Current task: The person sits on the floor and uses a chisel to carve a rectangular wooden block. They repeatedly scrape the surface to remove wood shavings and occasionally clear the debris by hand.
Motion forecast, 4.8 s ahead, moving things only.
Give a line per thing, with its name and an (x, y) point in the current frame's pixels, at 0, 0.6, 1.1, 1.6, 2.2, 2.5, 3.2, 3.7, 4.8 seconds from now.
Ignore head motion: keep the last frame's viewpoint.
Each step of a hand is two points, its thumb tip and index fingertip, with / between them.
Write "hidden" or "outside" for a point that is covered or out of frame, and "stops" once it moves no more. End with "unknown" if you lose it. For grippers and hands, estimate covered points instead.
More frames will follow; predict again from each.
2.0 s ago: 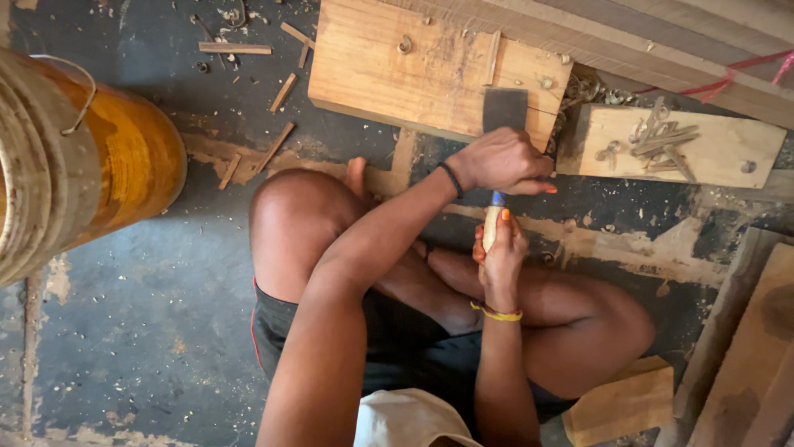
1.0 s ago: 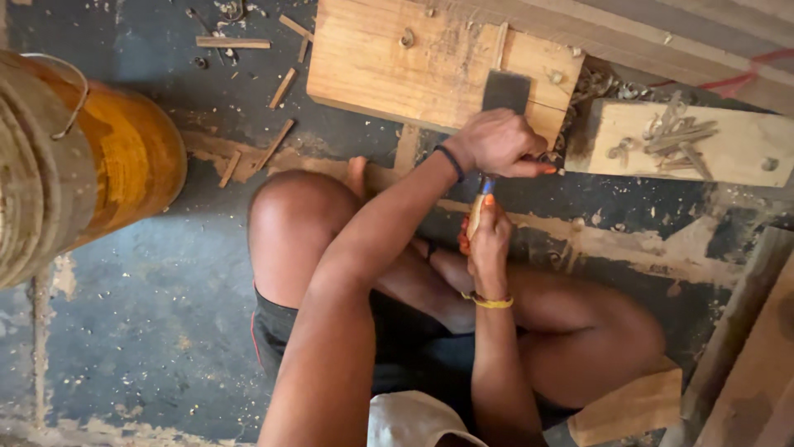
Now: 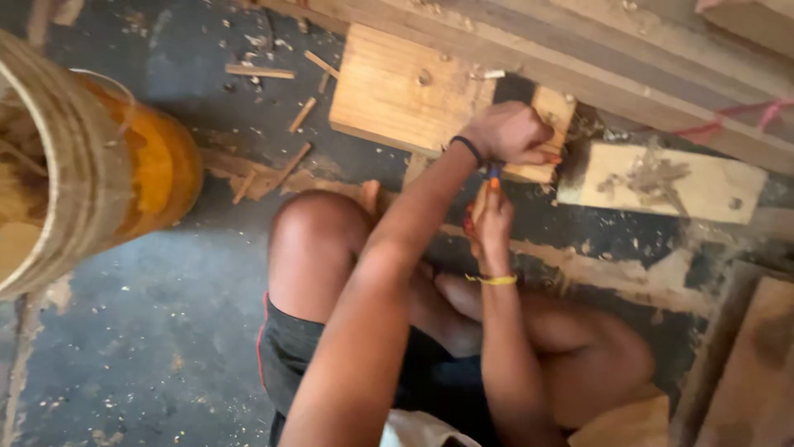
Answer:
wide-bladed chisel with wooden handle: (499, 149) (541, 185) (512, 190) (509, 195) (512, 196) (509, 196) (505, 191) (497, 180) (536, 164)
left hand: (553, 161)/(525, 144) (581, 200)/(563, 190) (559, 191)/(547, 184) (555, 195)/(540, 189) (562, 191)/(530, 191) (560, 192)/(532, 192) (554, 188)/(528, 185) (543, 180)/(517, 174) (544, 160)/(542, 146)
right hand: (497, 181)/(481, 195) (543, 218)/(516, 224) (515, 222)/(497, 234) (516, 225)/(496, 237) (520, 228)/(499, 237) (517, 227)/(497, 237) (502, 225)/(486, 240) (491, 213)/(476, 228) (538, 195)/(511, 202)

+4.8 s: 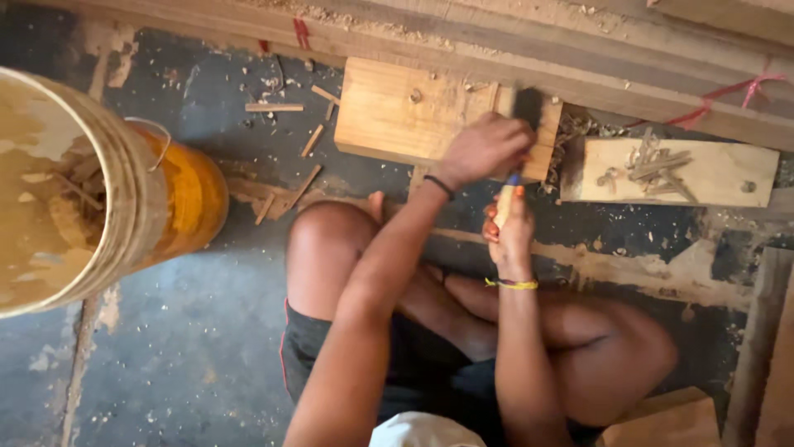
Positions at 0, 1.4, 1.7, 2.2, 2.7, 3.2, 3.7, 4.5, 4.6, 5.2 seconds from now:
wide-bladed chisel with wooden handle: (517, 159) (506, 198) (502, 197) (495, 194) (490, 184) (491, 188) (496, 198) (492, 194) (493, 191) (492, 176)
left hand: (523, 154)/(519, 140) (497, 132)/(490, 74) (548, 190)/(558, 134) (546, 200)/(539, 182) (543, 185)/(521, 176) (544, 192)/(523, 179) (547, 198)/(520, 192) (542, 190)/(517, 182) (542, 187)/(517, 181) (540, 171)/(519, 167)
right hand: (524, 189)/(499, 199) (510, 228)/(496, 238) (508, 227)/(492, 238) (506, 227)/(487, 238) (496, 217)/(479, 231) (500, 222)/(481, 235) (505, 232)/(487, 243) (498, 225)/(483, 241) (498, 224)/(483, 240) (490, 207)/(477, 226)

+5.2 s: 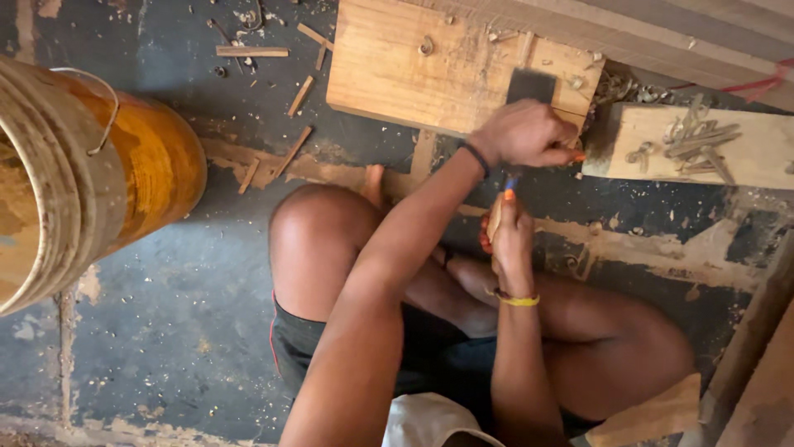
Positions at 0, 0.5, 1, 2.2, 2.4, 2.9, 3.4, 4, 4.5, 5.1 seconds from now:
wide-bladed chisel with wooden handle: (517, 156) (525, 124) (566, 159) (527, 173) (527, 174) (514, 166) (515, 153) (522, 131) (550, 128) (530, 180)
left hand: (576, 156)/(551, 148) (589, 122)/(560, 108) (633, 169)/(601, 155) (580, 169)/(556, 163) (582, 168)/(553, 162) (571, 156)/(547, 154) (570, 145)/(546, 142) (585, 125)/(560, 117) (565, 128)/(562, 98) (521, 105)/(525, 80)
right hand: (512, 192)/(494, 212) (516, 156)/(497, 174) (563, 195)/(532, 205) (531, 205)/(514, 224) (528, 203)/(512, 224) (509, 198)/(494, 214) (508, 188)/(490, 205) (516, 161)/(497, 181) (552, 167)/(521, 179) (524, 214)/(509, 224)

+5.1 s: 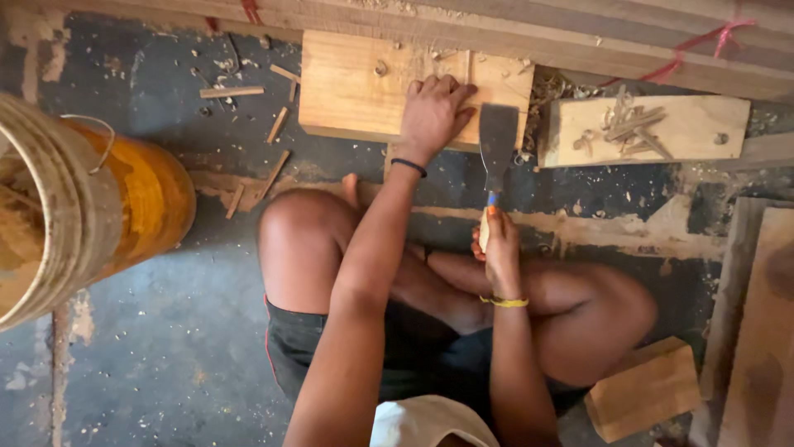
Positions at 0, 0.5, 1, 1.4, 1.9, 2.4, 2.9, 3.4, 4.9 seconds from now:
wide-bladed chisel with wooden handle: (495, 178) (494, 176) (503, 175) (486, 174) (482, 171) (481, 167) (485, 168) (494, 162) (486, 131)
left hand: (474, 110)/(473, 89) (475, 113)/(475, 63) (481, 101)/(468, 50) (538, 170)/(528, 151) (532, 159)/(508, 157) (525, 153)/(517, 150) (528, 150)/(515, 152) (534, 150)/(525, 152) (534, 121)/(519, 117)
right hand: (494, 208)/(483, 220) (493, 208)/(484, 221) (508, 207)/(495, 215) (496, 207)/(480, 218) (494, 206)/(478, 218) (487, 200)/(473, 219) (494, 197)/(480, 218) (504, 196)/(495, 217) (489, 161)/(474, 184)

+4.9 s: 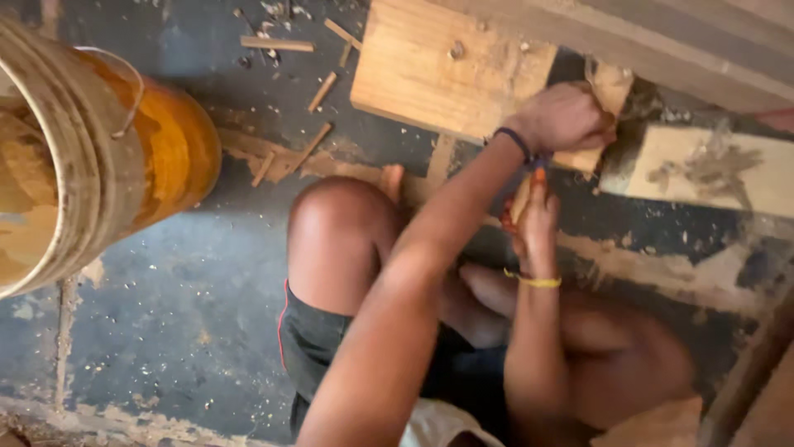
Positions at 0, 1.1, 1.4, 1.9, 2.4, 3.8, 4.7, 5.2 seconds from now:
wide-bladed chisel with wooden handle: (550, 137) (575, 199) (572, 196) (574, 193) (557, 192) (542, 179) (546, 151) (550, 145)
short pale wooden strip: hidden (565, 73) (563, 75) (542, 72) (551, 73) stops
left hand: (611, 138)/(593, 129) (555, 123)/(560, 88) (559, 124)/(572, 79) (536, 99)/(540, 47) (609, 203)/(622, 160) (593, 175)/(571, 163) (601, 150)/(580, 135) (602, 136)/(587, 123)
right hand: (544, 170)/(520, 191) (570, 235)/(544, 242) (568, 234)/(544, 239) (567, 231)/(548, 238) (557, 228)/(537, 238) (539, 212)/(520, 231) (538, 188)/(517, 208) (539, 177)/(516, 195)

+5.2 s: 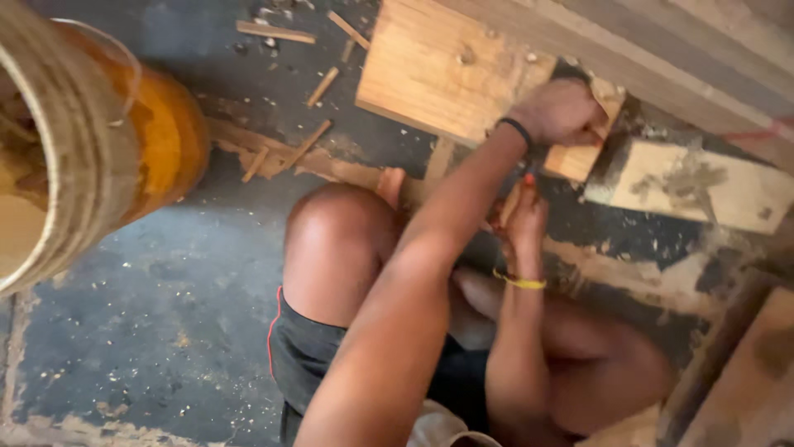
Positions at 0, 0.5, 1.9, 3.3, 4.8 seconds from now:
wide-bladed chisel with wooden handle: (543, 147) (555, 118) (537, 172) (555, 155) (541, 159)
short pale wooden strip: (559, 73) (559, 73) (597, 147) hidden hidden
long brown wooden strip: (306, 145) (306, 145) (306, 145) (306, 145) (264, 129)
left hand: (595, 140)/(581, 126) (587, 149)/(588, 128) (543, 132)/(546, 130) (240, 223)/(243, 224) (268, 128)/(266, 110)
right hand: (532, 178)/(509, 195) (556, 155)/(525, 170) (522, 200)/(502, 212) (535, 190)/(522, 195) (525, 191)/(516, 197)

